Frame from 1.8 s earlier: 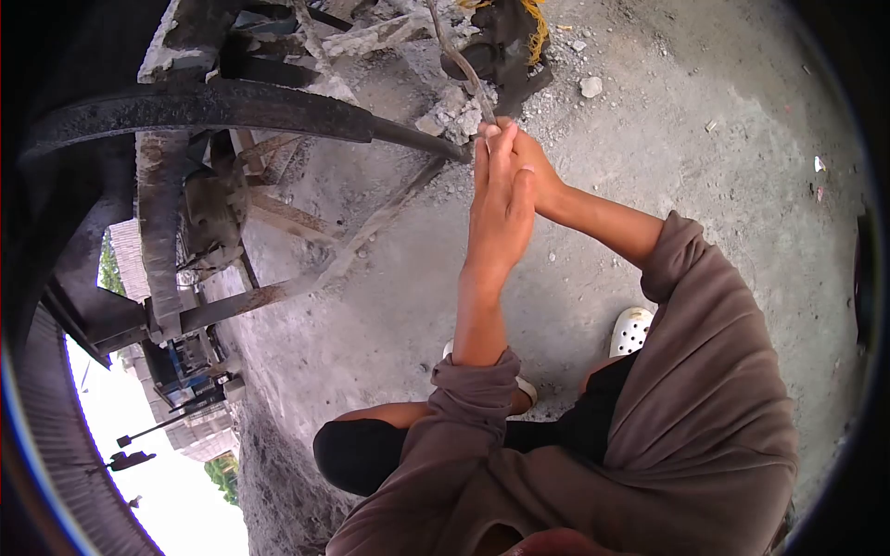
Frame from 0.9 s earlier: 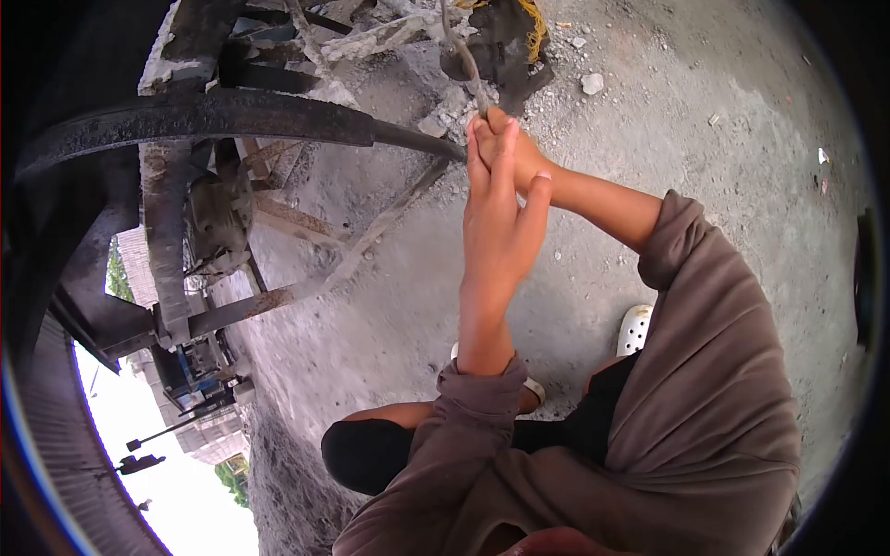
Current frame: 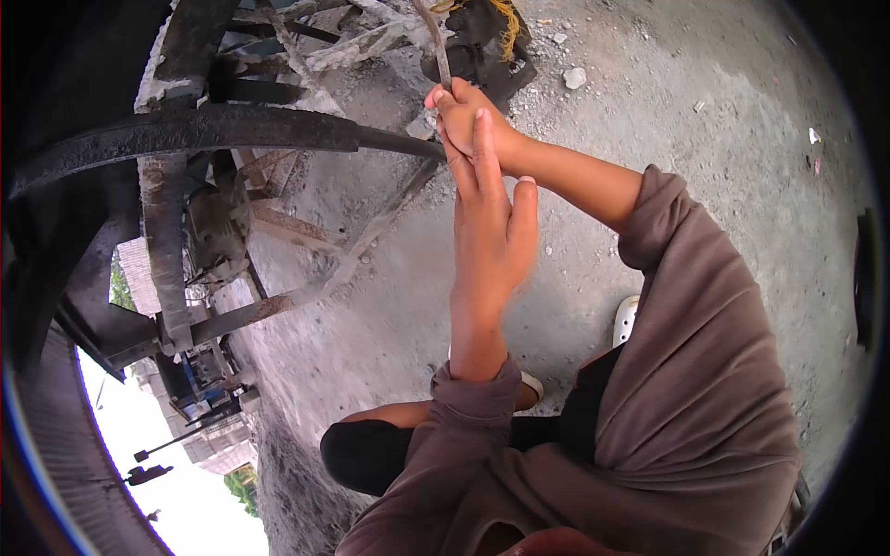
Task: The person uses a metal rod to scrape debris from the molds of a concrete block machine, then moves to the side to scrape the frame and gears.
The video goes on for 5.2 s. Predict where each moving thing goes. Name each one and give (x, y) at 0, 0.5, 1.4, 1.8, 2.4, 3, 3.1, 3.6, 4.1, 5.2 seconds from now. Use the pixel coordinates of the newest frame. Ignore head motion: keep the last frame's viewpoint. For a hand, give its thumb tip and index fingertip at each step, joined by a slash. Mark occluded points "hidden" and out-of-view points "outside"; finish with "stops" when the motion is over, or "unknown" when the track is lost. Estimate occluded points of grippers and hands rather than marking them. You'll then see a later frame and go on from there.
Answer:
bent metal rod: (438, 42) (429, 59) (415, 74) (398, 39) outside (384, 65) (349, 41) (401, 63) (386, 67) (365, 89)
left hand: (510, 182)/(484, 104) (502, 190)/(491, 127) (432, 213)/(450, 141) (390, 183)/(445, 125) (437, 145)/(352, 87) (354, 127)/(416, 57) (327, 144)/(380, 55) (352, 146)/(410, 81) (373, 154)/(416, 96) (364, 169)/(395, 114)
right hand: (438, 102)/(430, 111) (445, 115)/(436, 133) (426, 115)/(411, 128) (436, 86)/(433, 94) (446, 66)/(428, 24) (403, 54)/(413, 42) (387, 44)/(397, 34) (408, 52)/(418, 29) (419, 82)/(429, 73) (399, 110)/(395, 82)

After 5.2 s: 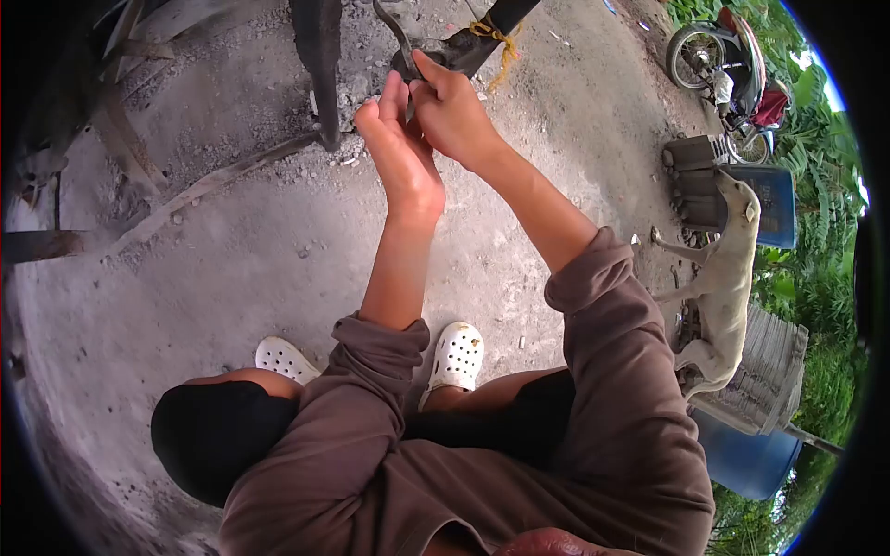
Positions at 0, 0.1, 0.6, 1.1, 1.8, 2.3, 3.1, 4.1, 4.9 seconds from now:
bent metal rod: (398, 33) (407, 23) (495, 18) (419, 36) (468, 44) (485, 28) outside (483, 1) (507, 40)
left hand: (363, 98)/(397, 73) (361, 92)/(395, 75) (366, 103)/(403, 75) (363, 102)/(397, 78) outside/(461, 33) outside/(491, 34) outside/(458, 11) outside/(473, 7) (516, 0)/(494, 39)
right hand: (416, 73)/(418, 50) (440, 65)/(437, 46) (488, 59)/(489, 39) (440, 93)/(440, 70) (516, 30)/(480, 44) (648, 9)/(620, 66) outside/(553, 22) outside/(556, 26) (629, 65)/(603, 90)

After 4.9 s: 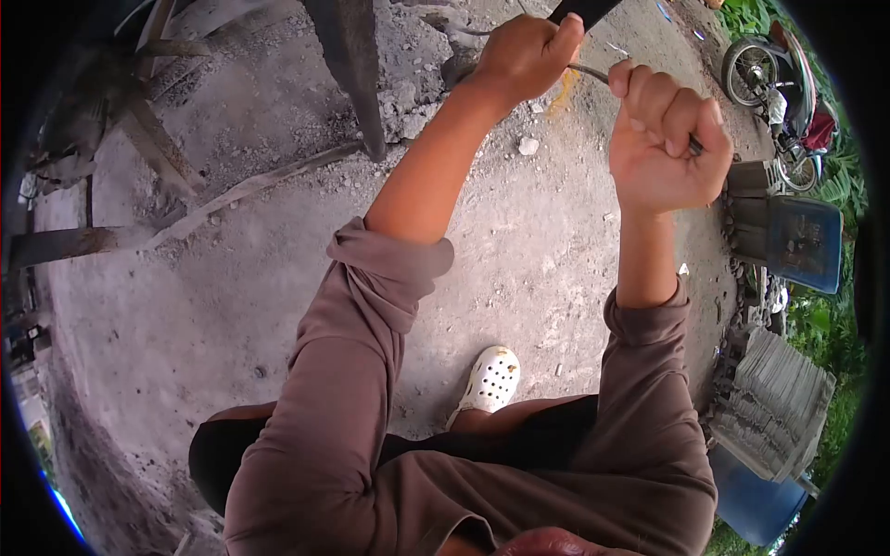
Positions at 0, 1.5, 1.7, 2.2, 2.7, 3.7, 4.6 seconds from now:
bent metal rod: (573, 65) (578, 138) (530, 92) (532, 98) (569, 142) (487, 88) (460, 66)
left hand: (581, 15)/(556, 57) (596, 95)/(563, 119) (589, 137)/(554, 142) (580, 134)/(545, 145) (594, 103)/(557, 122) (546, 136)/(509, 145) (525, 178)/(514, 174)
right hand: (717, 123)/(683, 147) (629, 186)/(596, 157) (599, 207)/(574, 181) (588, 215)/(564, 186) (623, 187)/(590, 160) (554, 228)/(531, 194) (494, 193)/(475, 187)

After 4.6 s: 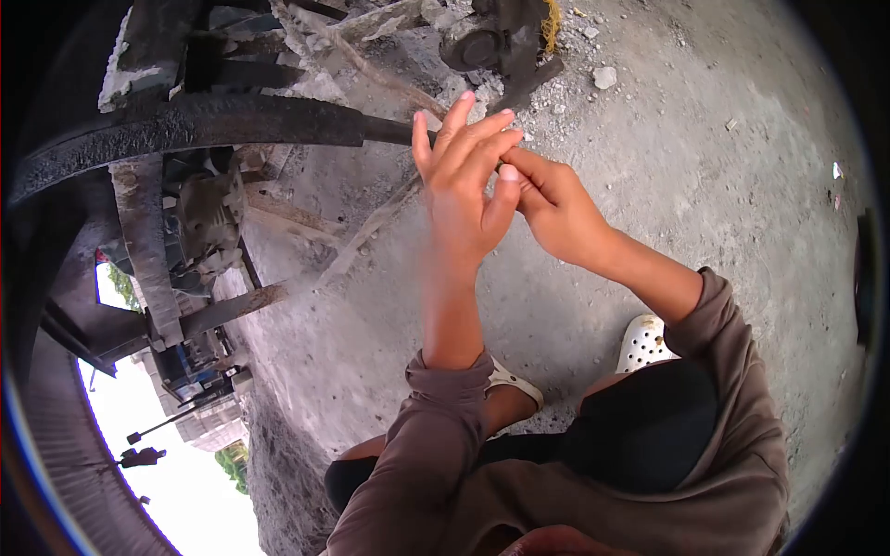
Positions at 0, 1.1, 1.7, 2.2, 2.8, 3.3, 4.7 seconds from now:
bent metal rod: (389, 83) (404, 68) (401, 104) (412, 110) (376, 123) (381, 118) (503, 168)
left hand: (502, 149)/(518, 140) (502, 171)/(531, 155) (547, 182)/(551, 155) (543, 213)/(560, 201) (487, 203)/(527, 184) (507, 216)/(538, 197) (564, 205)/(583, 209)
right hand: (506, 170)/(489, 172) (494, 196)/(484, 190) (505, 196)/(497, 191) (508, 225)/(501, 211) (502, 220)/(500, 223) (513, 220)/(513, 227) (556, 213)/(550, 220)

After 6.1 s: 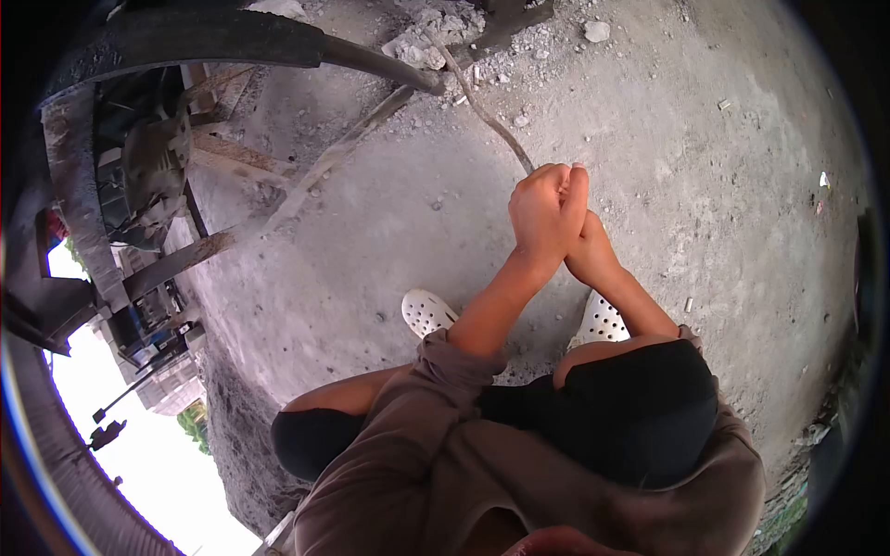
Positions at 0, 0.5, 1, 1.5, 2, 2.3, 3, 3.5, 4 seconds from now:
bent metal rod: (487, 120) (469, 120) (472, 114) (469, 92) (468, 82) (478, 79) (478, 68) (487, 57) (456, 39)
left hand: (571, 167)/(576, 184) (550, 154)/(550, 179) (544, 139)/(551, 160) (556, 157)/(559, 156) (552, 143)/(559, 132) (563, 145)/(568, 137) (562, 128)/(566, 126) (572, 146)/(585, 136) (561, 148)/(572, 128)
right hand: (546, 220)/(541, 213) (532, 212)/(522, 215) (534, 195)/(522, 201) (529, 182)/(530, 176) (514, 155)/(518, 147) (511, 151)/(514, 136) (513, 145)/(516, 136) (529, 123)/(536, 102) (527, 116)/(532, 96)

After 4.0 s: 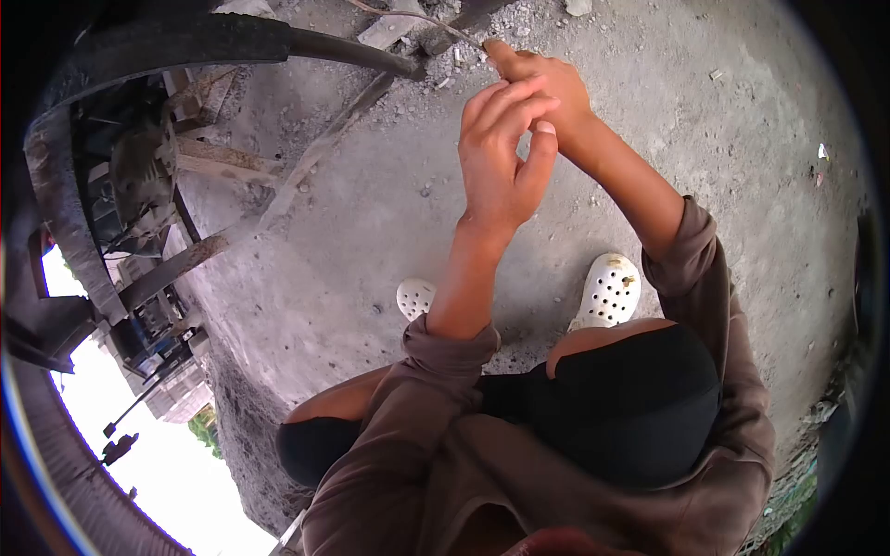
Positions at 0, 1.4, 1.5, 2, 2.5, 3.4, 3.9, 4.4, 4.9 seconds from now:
bent metal rod: (428, 19) (452, 21) (460, 27) (459, 22) (459, 22) (385, 0) outside (394, 1) (423, 26)
left hand: (542, 121)/(553, 99) (528, 123)/(543, 107) (528, 119)/(543, 103) (525, 119)/(545, 106) (527, 118)/(543, 109) (516, 139)/(526, 126) (518, 148)/(527, 133) (526, 152)/(535, 139) (506, 124)/(512, 105)
right hand: (507, 92)/(512, 71) (512, 66)/(501, 44) (517, 68)/(504, 47) (518, 97)/(494, 35) (532, 83)/(504, 38) (458, 52)/(416, 9) (474, 35)/(442, 5) (457, 37)/(428, 6) (476, 61)/(467, 43)

